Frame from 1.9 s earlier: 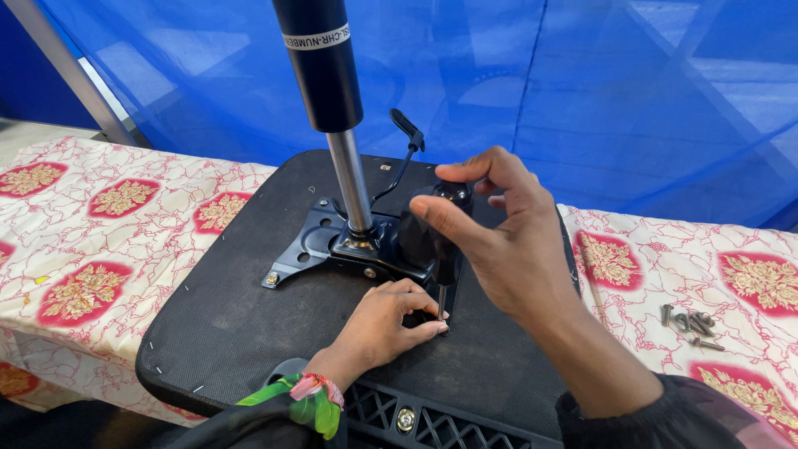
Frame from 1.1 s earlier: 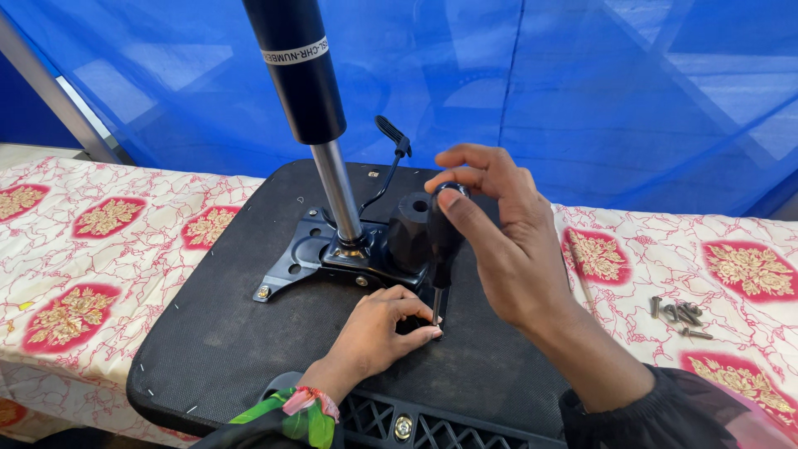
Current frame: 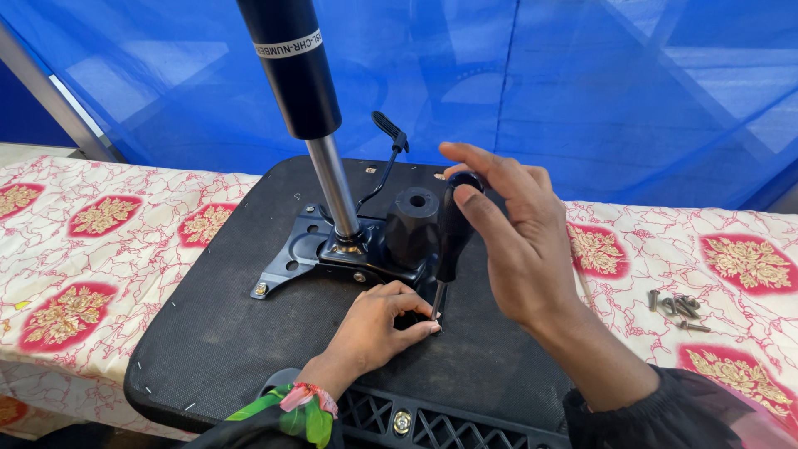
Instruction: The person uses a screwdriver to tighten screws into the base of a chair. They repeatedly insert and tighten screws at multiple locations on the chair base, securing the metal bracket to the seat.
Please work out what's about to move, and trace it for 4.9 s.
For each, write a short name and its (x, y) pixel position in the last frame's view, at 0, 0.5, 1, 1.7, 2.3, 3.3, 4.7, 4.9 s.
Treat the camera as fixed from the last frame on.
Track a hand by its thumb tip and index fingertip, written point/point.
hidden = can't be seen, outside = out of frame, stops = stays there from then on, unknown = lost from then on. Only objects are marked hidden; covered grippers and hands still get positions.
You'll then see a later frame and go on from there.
right hand: (461, 190)/(442, 156) (434, 193)/(432, 161) (438, 188)/(434, 173) (435, 186)/(437, 171) (440, 183)/(419, 169) (424, 198)/(430, 175) (430, 192)/(428, 175) (429, 196)/(424, 159)

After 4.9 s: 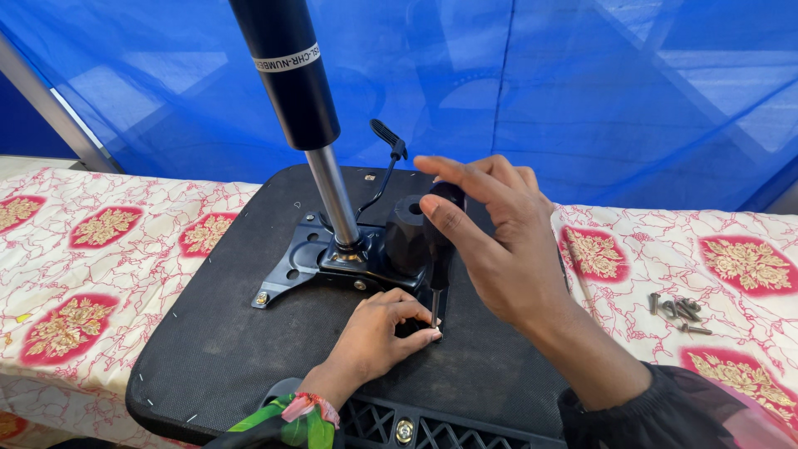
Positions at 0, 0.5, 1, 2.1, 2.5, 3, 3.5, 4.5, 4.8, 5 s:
black-handled screwdriver: (440, 253) (448, 251) (448, 250) (530, 272) (520, 301) (553, 309) (499, 303) (496, 304) (477, 278) (477, 278)
left hand: (436, 339)/(427, 328) (437, 338)/(428, 327) (436, 338)/(427, 328) (441, 332)/(430, 330) (439, 336)/(436, 329) (436, 329)/(429, 334) (433, 331)/(432, 324) (427, 333)/(429, 330) (412, 339)/(408, 302) (413, 350)/(412, 310)
right hand: (426, 205)/(421, 167) (435, 192)/(434, 184) (465, 193)/(428, 168) (567, 250)/(593, 244) (540, 312)/(572, 304) (552, 324)/(556, 335) (486, 319)/(515, 319) (479, 322)/(512, 311) (436, 334)/(439, 306) (425, 339)/(425, 325)

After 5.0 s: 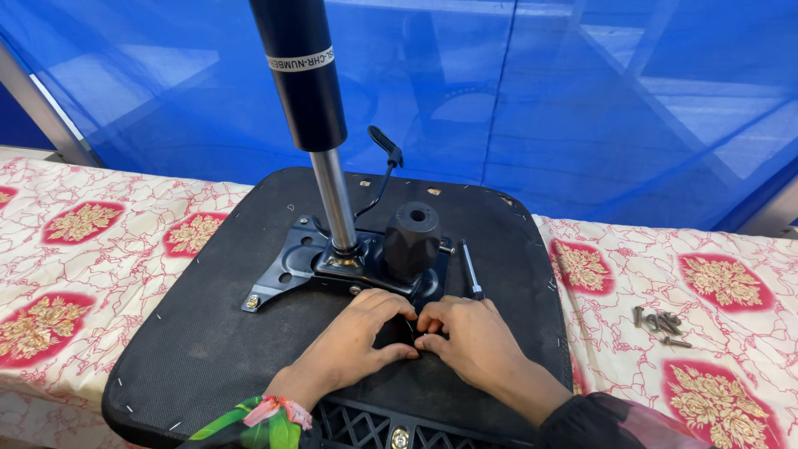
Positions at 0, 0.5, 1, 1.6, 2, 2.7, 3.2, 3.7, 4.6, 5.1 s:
black-handled screwdriver: (476, 288) (476, 288) (476, 288) (476, 288) (476, 288) (476, 288) (505, 268) (489, 252) (472, 253) (454, 245)
small metal screw: (421, 334) (427, 334) (429, 336) hidden hidden (430, 330) stops
left hand: (412, 356)/(411, 316) (414, 354)/(407, 325) (417, 352)/(409, 327) (417, 352)/(410, 328) (418, 353)/(408, 327) (426, 339)/(425, 321) (431, 342)/(432, 331) (432, 342)/(430, 329) (433, 343)/(428, 331) (433, 344)/(427, 335)
right hand: (423, 345)/(422, 331) (430, 340)/(430, 332) (429, 337)/(435, 335) (433, 340)/(441, 339) (427, 343)/(443, 333) (441, 338)/(451, 280) (501, 287)/(526, 261) (476, 247)/(496, 220) (449, 259)/(478, 233) (435, 254)/(461, 182)

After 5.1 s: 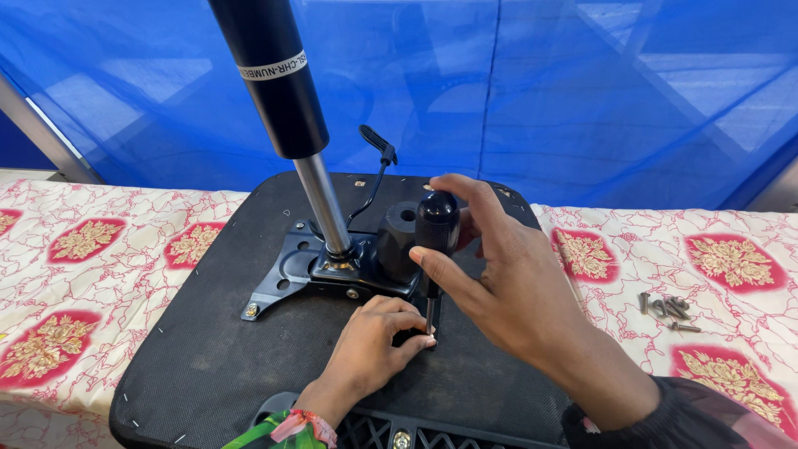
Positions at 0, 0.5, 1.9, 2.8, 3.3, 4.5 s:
black-handled screwdriver: (434, 247) (431, 238) (423, 256) (440, 257) (449, 260) (446, 261)
right hand: (418, 256)/(441, 181) (408, 255)/(429, 188) (420, 218)/(403, 199) (431, 212)/(411, 180) (432, 204)/(411, 183) (448, 205)/(435, 230)

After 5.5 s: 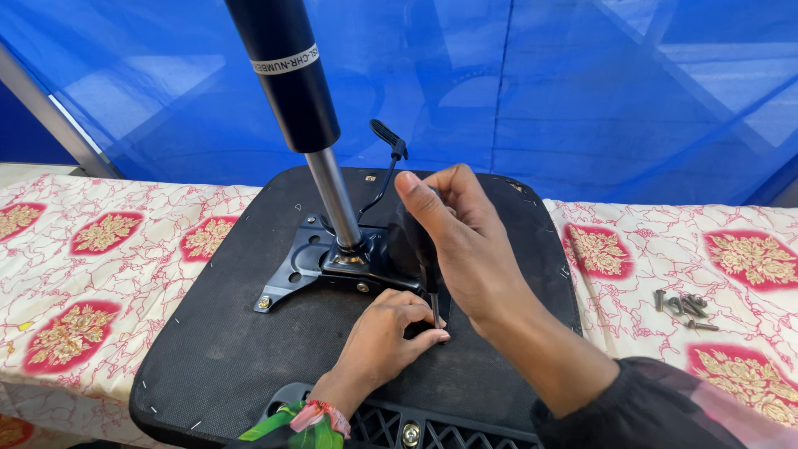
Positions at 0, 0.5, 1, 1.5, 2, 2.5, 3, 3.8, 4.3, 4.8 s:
black-handled screwdriver: (425, 254) (430, 271) (426, 255) (421, 257) (422, 259) (430, 254) stops
right hand: (413, 184)/(414, 208) (400, 212)/(410, 223) (424, 198)/(400, 186) (406, 214)/(392, 183) (412, 213)/(391, 192) (421, 210)/(397, 187) (433, 203)/(403, 185) (418, 212)/(411, 186) (412, 215)/(405, 184) (409, 217)/(403, 193)

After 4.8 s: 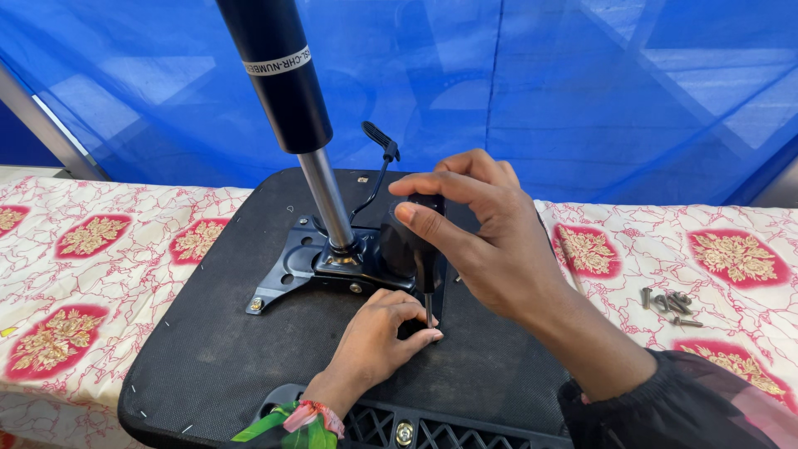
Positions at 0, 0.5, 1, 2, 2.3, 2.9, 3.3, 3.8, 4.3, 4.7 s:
right hand: (403, 216)/(397, 193) (393, 217)/(394, 197) (397, 215)/(398, 198) (412, 210)/(399, 194) (426, 208)/(402, 191) (422, 202)/(402, 187) (427, 196)/(410, 168) (414, 204)/(408, 174) (414, 203)/(405, 180) (405, 206)/(411, 183)

